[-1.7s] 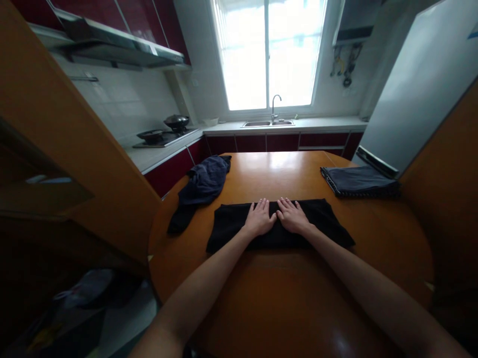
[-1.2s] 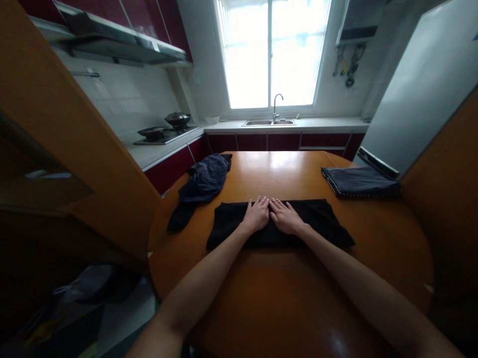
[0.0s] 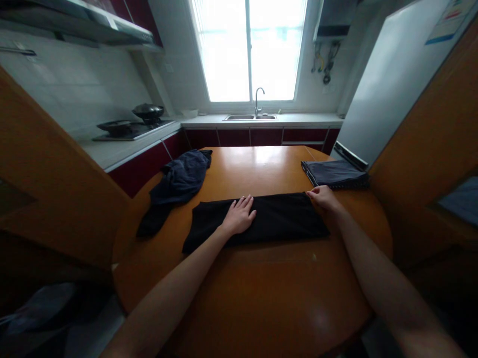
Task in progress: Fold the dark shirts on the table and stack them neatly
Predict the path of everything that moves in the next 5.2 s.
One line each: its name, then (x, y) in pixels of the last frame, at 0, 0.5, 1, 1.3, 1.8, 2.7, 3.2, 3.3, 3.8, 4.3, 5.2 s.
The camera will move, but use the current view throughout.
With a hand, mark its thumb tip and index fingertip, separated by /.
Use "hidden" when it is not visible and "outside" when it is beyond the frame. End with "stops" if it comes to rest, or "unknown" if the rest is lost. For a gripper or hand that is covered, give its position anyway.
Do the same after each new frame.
right hand: (308, 192)/(308, 195) (307, 191)/(305, 192) (285, 213)/(286, 199) (313, 211)/(317, 204) (310, 205)/(309, 206) (315, 200)/(314, 202) (258, 208)/(259, 197) (260, 209)/(261, 198) (264, 208)/(265, 198) unknown

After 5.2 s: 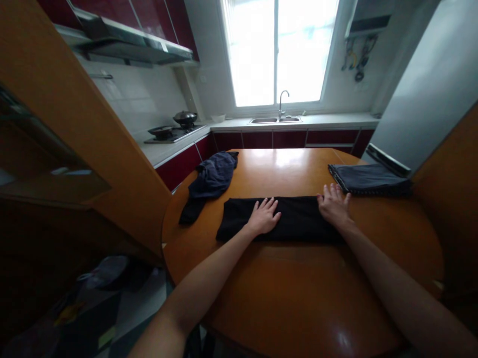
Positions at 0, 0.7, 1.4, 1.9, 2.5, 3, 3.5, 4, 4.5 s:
left hand: (281, 213)/(278, 202) (286, 218)/(284, 206) (287, 216)/(283, 205) (263, 201)/(259, 194) (293, 222)/(289, 209) stops
right hand: (319, 194)/(325, 187) (290, 210)/(293, 201) (293, 209)/(297, 199) (294, 210)/(297, 200) (294, 209)/(297, 199) (303, 202)/(310, 194) unknown

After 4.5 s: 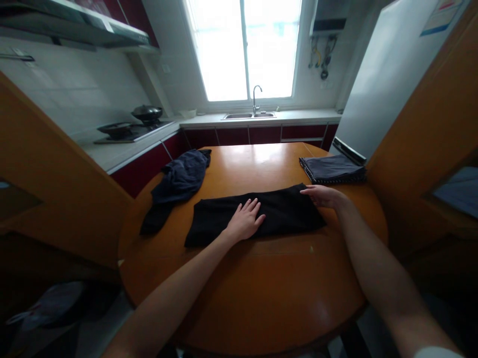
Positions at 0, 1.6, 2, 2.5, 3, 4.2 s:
black folded garment: (263, 212) (258, 212) (229, 224) (225, 218) (222, 220) (220, 221)
left hand: (265, 215)/(262, 204) (258, 202)/(255, 192) (229, 183)/(232, 184) (226, 196)/(229, 177) (211, 208)/(210, 191) (233, 209)/(236, 198)
right hand: (299, 194)/(302, 193) (266, 168)/(267, 169) (222, 196)/(222, 194) (256, 214)/(253, 199) (255, 236)/(234, 220) (240, 242)/(230, 223)

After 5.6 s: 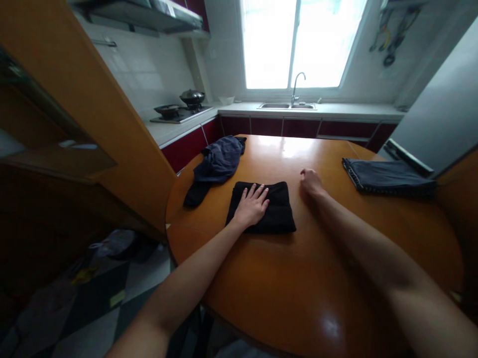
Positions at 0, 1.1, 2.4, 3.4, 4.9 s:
black folded garment: (263, 208) (263, 208) (263, 208) (285, 209) (393, 164)
left hand: (268, 201)/(268, 189) (255, 193)/(254, 182) (236, 197)/(232, 189) (257, 201)/(252, 189) (365, 168)/(354, 154)
right hand: (300, 175)/(297, 174) (290, 202)/(284, 189) (298, 211)/(292, 204) (295, 203)/(296, 200) (404, 162)/(406, 163)

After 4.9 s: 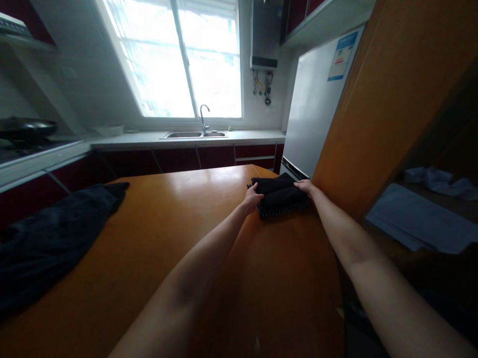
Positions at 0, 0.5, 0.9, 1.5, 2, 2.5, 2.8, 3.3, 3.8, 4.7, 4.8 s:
navy blue garment: (52, 231) (52, 231) (52, 231) (52, 231) (52, 231) (52, 231) (52, 231) (57, 244) (58, 245) (63, 251) (64, 249)
left hand: (266, 196)/(256, 183) (277, 195)/(274, 183) (277, 211)/(278, 199) (220, 233)/(221, 219) (166, 300)/(174, 274) (171, 313)/(179, 280) (169, 312)/(178, 286) outside outside (70, 282)/(92, 265) (34, 292)/(59, 272)
right hand: (291, 181)/(293, 181) (287, 174)/(287, 174) (284, 181)/(285, 180) (284, 191)/(284, 184) (170, 302)/(177, 271) (175, 307)/(177, 278) (177, 307)/(178, 281) (181, 305)/(183, 280) (181, 306)/(182, 281) (178, 292)/(179, 276) (174, 280)/(176, 265)

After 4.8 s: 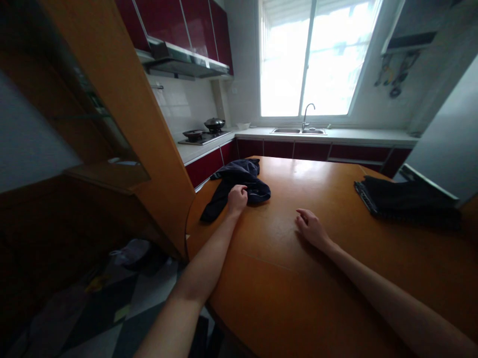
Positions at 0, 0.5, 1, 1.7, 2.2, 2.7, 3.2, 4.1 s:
navy blue garment: (245, 179) (245, 180) (260, 189) (271, 206) (287, 206) (289, 209) (289, 210) (294, 214)
left hand: (243, 190)/(248, 187) (235, 197)/(236, 192) (235, 196)/(234, 190) (246, 180)/(242, 178) (311, 170)/(313, 168) (268, 206)/(267, 211) (282, 213)/(283, 207) (290, 214)/(293, 220)
right hand: (299, 216)/(296, 209) (267, 194)/(267, 188) (294, 219)/(289, 213) (310, 251)/(308, 261) (315, 246)/(312, 255) (310, 241)/(305, 241) (301, 211)/(298, 209) (310, 204)/(300, 209)

